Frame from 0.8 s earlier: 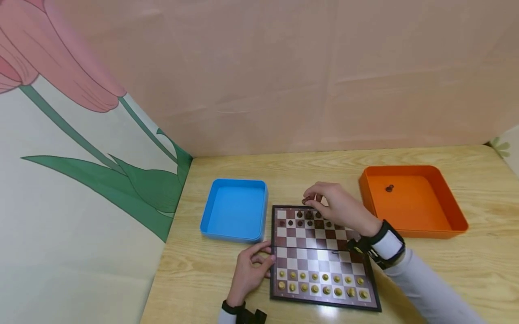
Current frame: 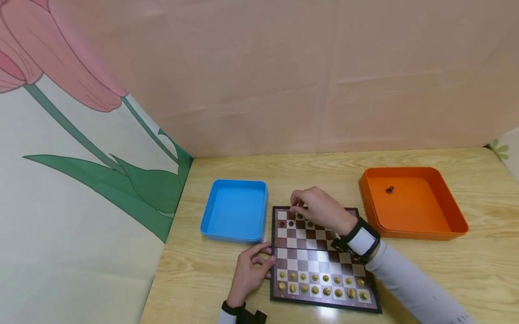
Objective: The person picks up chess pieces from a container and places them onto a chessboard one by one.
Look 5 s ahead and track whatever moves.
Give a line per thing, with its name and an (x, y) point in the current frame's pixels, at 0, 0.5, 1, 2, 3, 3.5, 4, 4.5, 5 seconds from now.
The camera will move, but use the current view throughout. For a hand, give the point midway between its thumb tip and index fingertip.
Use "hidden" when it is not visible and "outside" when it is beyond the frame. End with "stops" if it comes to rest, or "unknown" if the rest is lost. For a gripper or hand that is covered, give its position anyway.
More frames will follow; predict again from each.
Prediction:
dark chess piece: (390, 190) (390, 190) (390, 190) (390, 190) (390, 190) (390, 191) (391, 189) (376, 188) (343, 195)
right hand: (303, 209) (300, 215) (301, 216) (355, 193) (402, 191) (404, 196) (406, 192) (390, 190) (355, 197)

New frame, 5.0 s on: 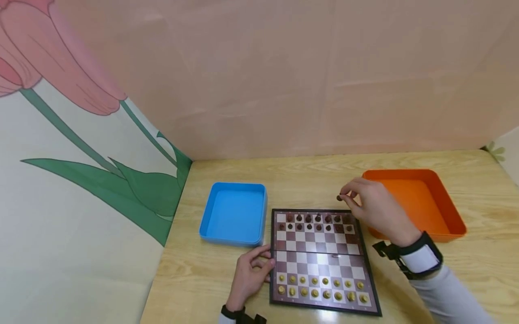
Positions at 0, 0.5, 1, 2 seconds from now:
dark chess piece: (341, 197) (312, 199) (288, 208) (282, 217)
right hand: (354, 199) (326, 201) (301, 208) (294, 218)

